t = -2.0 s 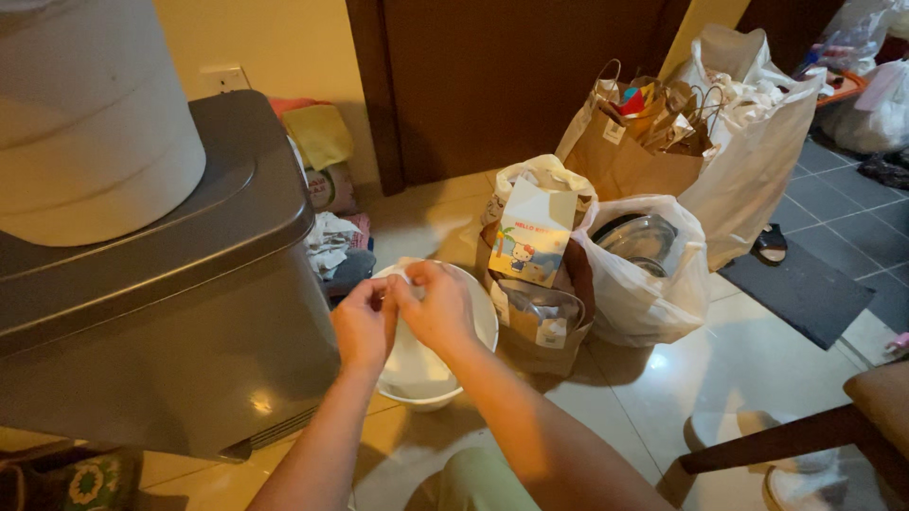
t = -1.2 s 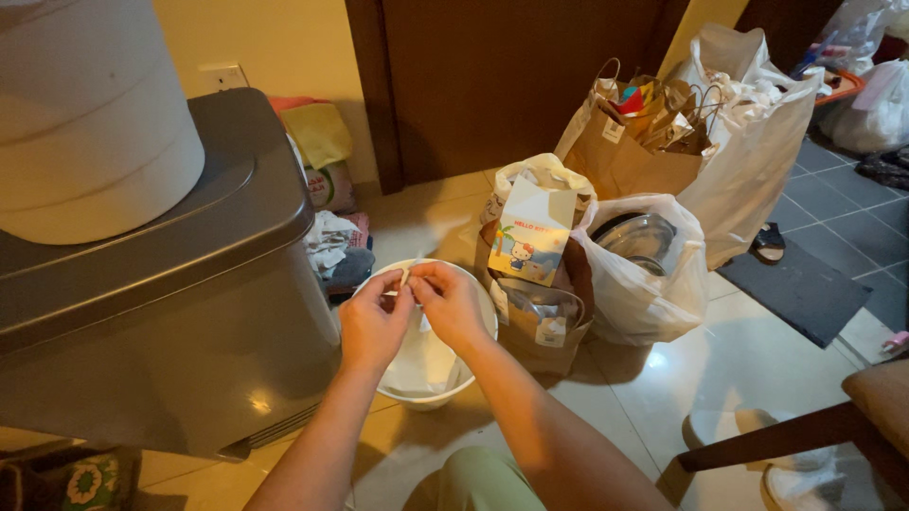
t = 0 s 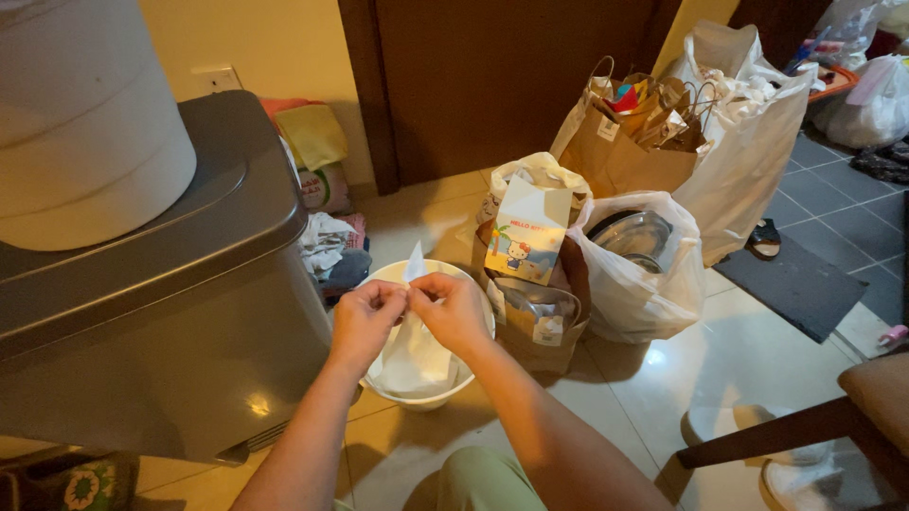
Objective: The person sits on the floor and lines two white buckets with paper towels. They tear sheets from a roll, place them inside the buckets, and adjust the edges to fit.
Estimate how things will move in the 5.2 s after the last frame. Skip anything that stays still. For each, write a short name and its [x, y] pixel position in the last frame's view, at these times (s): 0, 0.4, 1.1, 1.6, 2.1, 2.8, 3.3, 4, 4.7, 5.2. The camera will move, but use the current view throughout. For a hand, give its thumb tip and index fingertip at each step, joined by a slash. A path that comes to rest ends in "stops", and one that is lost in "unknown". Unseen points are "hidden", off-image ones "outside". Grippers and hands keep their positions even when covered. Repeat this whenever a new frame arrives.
white plastic trash bag: [413, 341] [416, 341] [417, 334] [433, 321] [438, 324] [435, 324] [425, 335] [416, 323] stops
left hand: [402, 294]/[405, 297] [401, 292]/[403, 296] [393, 290]/[394, 293] [348, 284]/[353, 290] [353, 263]/[351, 267] [392, 279]/[372, 267] [409, 294]/[403, 295] [412, 296]/[411, 297] [406, 300]/[409, 293] [410, 296]/[410, 301]
right hand: [413, 295]/[411, 291] [420, 292]/[419, 292] [432, 288]/[428, 285] [510, 277]/[504, 277] [533, 269]/[504, 283] [440, 293]/[445, 299] [430, 300]/[423, 292] [447, 280]/[432, 279] [425, 297]/[427, 279] [424, 298]/[425, 283]

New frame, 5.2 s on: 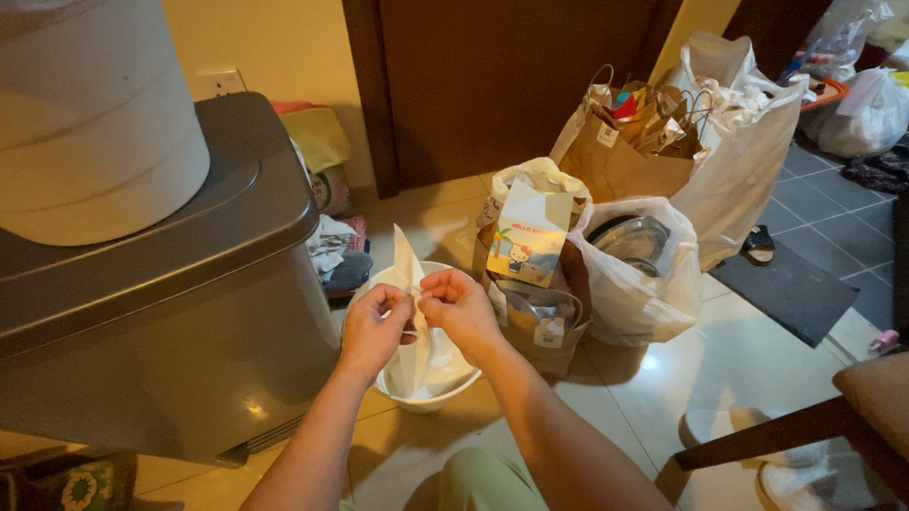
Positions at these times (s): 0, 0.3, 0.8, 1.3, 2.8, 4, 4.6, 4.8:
white plastic trash bag: [416, 326] [418, 326] [412, 341] [406, 372] [406, 357] [401, 358] [398, 383] [395, 386]
left hand: [409, 300]/[409, 306] [399, 290]/[401, 293] [415, 322]/[419, 325] [382, 295]/[386, 303] [398, 288]/[412, 299] [411, 305]/[410, 298] [385, 266]/[397, 299] [379, 262]/[392, 296]
right hand: [423, 303]/[424, 288] [433, 314]/[427, 300] [419, 298]/[421, 301] [414, 350]/[418, 352] [414, 295]/[418, 293] [424, 296]/[421, 296] [402, 300]/[409, 299] [397, 303]/[404, 300]

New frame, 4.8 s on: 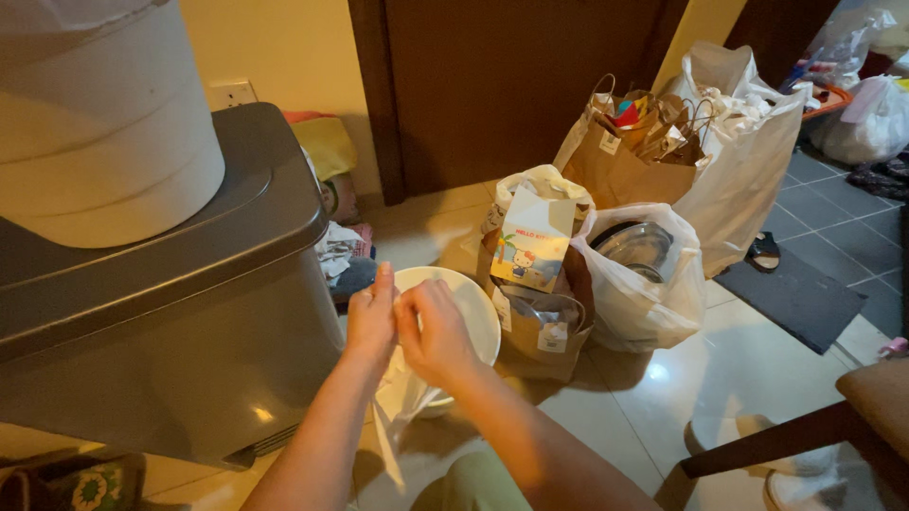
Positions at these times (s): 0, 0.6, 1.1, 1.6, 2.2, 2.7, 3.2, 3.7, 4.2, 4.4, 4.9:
white plastic trash bag: [399, 389] [398, 391] [398, 390] [398, 389] [399, 392] [410, 367] [404, 362] [408, 362] [408, 363] [412, 361] [414, 333]
left hand: [385, 267]/[397, 300] [387, 266]/[406, 294] [382, 263]/[392, 299] [375, 265]/[389, 299] [384, 263]/[396, 298] [380, 266]/[400, 292] [396, 272]/[408, 292] [409, 287]/[417, 296] [410, 289]/[413, 300] [417, 298]/[415, 309] [384, 264]/[402, 275]
right hand: [402, 306]/[409, 303] [404, 301]/[408, 297] [400, 309]/[401, 304] [396, 314]/[395, 311] [402, 310]/[403, 307] [419, 288]/[419, 292] [424, 290]/[416, 289] [424, 289]/[422, 280] [425, 293]/[422, 292] [430, 283]/[428, 282] [424, 299]/[423, 300]

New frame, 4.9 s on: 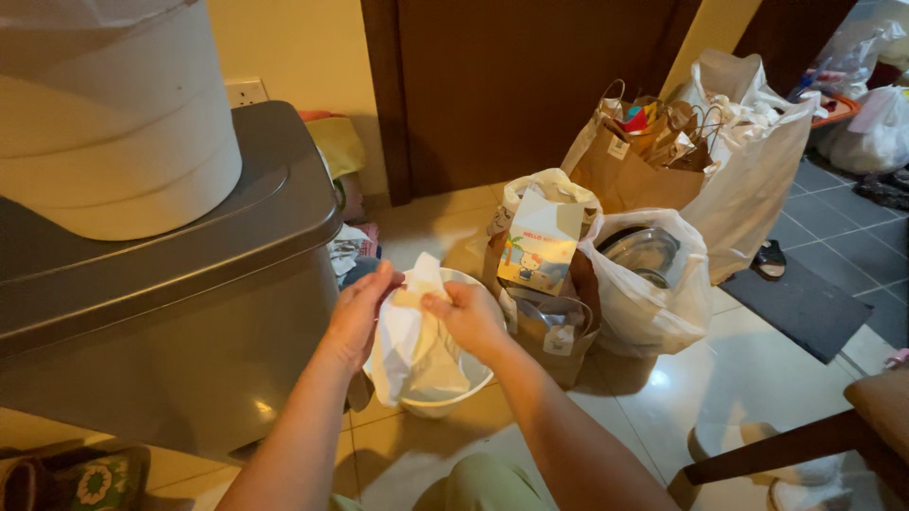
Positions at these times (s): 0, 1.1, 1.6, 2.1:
white plastic trash bag: [415, 335] [403, 301] [410, 321] [423, 329]
left hand: [385, 266]/[403, 278] [365, 267]/[370, 287] [385, 277]/[376, 272] [421, 296]/[419, 279]
right hand: [424, 302]/[424, 303] [411, 312]/[411, 313] [434, 289]/[431, 296] [440, 286]/[432, 292]

